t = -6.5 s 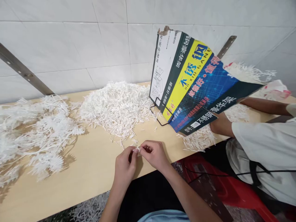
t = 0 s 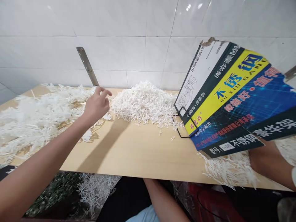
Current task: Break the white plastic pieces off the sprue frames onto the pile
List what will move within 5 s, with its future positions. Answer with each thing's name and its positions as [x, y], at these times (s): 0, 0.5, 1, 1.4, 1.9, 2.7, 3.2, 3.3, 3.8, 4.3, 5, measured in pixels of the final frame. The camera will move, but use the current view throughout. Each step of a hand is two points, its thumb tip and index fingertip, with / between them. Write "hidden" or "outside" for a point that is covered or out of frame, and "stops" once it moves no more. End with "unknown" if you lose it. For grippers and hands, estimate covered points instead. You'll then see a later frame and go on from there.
long branched white plastic sprue: [92, 128] [93, 119] [95, 124] [103, 141] [106, 151] [129, 177] [145, 191] [149, 192] [158, 169] [154, 170] [162, 171]
bushy branched white plastic sprue: hidden hidden hidden [88, 112] [90, 117] [86, 113] [97, 115] stops
left hand: [109, 101]/[113, 97] [97, 96]/[101, 96] [95, 115]/[100, 115] [112, 168]/[121, 163] [98, 153]/[109, 148] [89, 119]/[92, 116] unknown

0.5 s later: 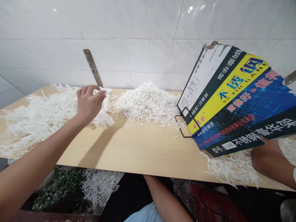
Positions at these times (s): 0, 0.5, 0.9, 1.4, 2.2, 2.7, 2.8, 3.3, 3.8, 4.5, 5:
long branched white plastic sprue: [101, 117] [103, 122] [110, 138] [113, 148] [134, 173] [149, 186] [155, 186] [162, 166] [159, 166] [166, 168] [166, 164]
bushy branched white plastic sprue: hidden hidden [97, 110] [98, 115] [93, 112] [103, 113] stops
left hand: [104, 95]/[107, 95] [102, 113]/[107, 114] [119, 164]/[126, 160] [105, 150]/[116, 145] [95, 118]/[98, 114] unknown

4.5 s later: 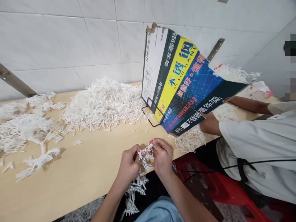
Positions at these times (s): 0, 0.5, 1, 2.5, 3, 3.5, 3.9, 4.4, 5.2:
long branched white plastic sprue: [141, 173] [140, 169] [143, 166] [134, 175] [139, 170] [134, 170] [137, 169] [139, 166] [140, 170]
left hand: [145, 153]/[139, 159] [139, 148]/[139, 153] [144, 148]/[144, 154] [131, 151]/[131, 153] [139, 148]/[139, 146] [131, 147]/[132, 146] [133, 151]/[132, 155] [141, 143]/[139, 149] [135, 152]/[134, 159]
right hand: [151, 139]/[150, 143] [142, 148]/[137, 146] [142, 140]/[145, 150] [144, 132]/[141, 134] [142, 135]/[144, 141] [141, 134]/[135, 135] [139, 136]/[141, 144] [141, 133]/[137, 134] [146, 127]/[144, 135]

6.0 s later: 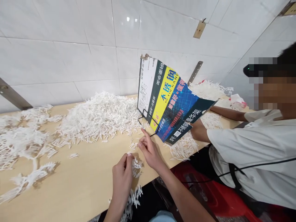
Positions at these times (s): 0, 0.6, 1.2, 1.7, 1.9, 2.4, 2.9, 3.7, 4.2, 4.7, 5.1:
long branched white plastic sprue: [136, 182] [143, 181] [135, 175] [135, 178] [136, 178] [135, 175] [136, 176] [136, 173] [134, 177] [137, 175] [134, 173]
left hand: [132, 153]/[133, 166] [141, 164]/[139, 175] [135, 157]/[129, 152] [138, 159]/[133, 154] [137, 159]/[134, 156] [131, 159]/[135, 157] [135, 161]/[140, 159] [138, 162]/[138, 174] [136, 165]/[131, 181] [139, 163]/[136, 176] [136, 162]/[134, 175]
right hand: [141, 142]/[141, 130] [141, 142]/[138, 141] [140, 155]/[138, 147] [137, 155]/[137, 161] [140, 149]/[142, 159] [141, 149]/[142, 155] [139, 156]/[138, 153] [144, 146]/[142, 137] [153, 137]/[149, 146] [137, 151]/[139, 160] [136, 157]/[133, 156]

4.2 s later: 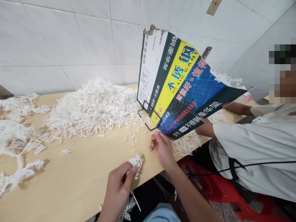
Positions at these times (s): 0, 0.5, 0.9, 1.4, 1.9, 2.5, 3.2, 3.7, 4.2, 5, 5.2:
long branched white plastic sprue: [135, 176] [139, 173] [135, 172] [136, 162] [135, 173] [135, 173] [131, 172] [132, 161] [136, 163] [138, 164] [135, 168]
left hand: [138, 164]/[132, 179] [140, 161]/[137, 173] [137, 160]/[134, 172] [138, 157]/[131, 170] [138, 162]/[131, 175] [136, 161]/[134, 171] [133, 157]/[131, 167] [132, 147]/[133, 149] [136, 154]/[136, 162] [139, 154]/[138, 162] [135, 157]/[133, 165]
right hand: [156, 132]/[151, 141] [138, 147]/[140, 156] [137, 155]/[133, 153] [143, 137]/[140, 137] [149, 131]/[145, 135] [147, 131]/[145, 140] [147, 129]/[145, 137] [134, 146]/[134, 150] [143, 135]/[143, 141] [141, 138]/[140, 143] [145, 130]/[143, 135]

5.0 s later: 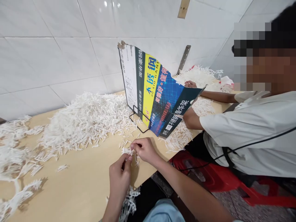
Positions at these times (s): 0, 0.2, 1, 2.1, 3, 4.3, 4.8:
long branched white plastic sprue: [131, 168] [128, 172] [129, 159] [130, 176] [138, 171] [133, 180] [129, 198]
left hand: [131, 158]/[131, 166] [126, 162]/[127, 170] [129, 160]/[127, 161] [126, 152]/[130, 165] [135, 153]/[138, 162] [130, 162]/[136, 170] [135, 200]/[137, 180]
right hand: [132, 143]/[132, 148] [135, 135]/[134, 140] [133, 147]/[129, 151] [131, 151]/[129, 154] [134, 143]/[136, 148] [135, 136]/[133, 131] [162, 212]/[155, 201]

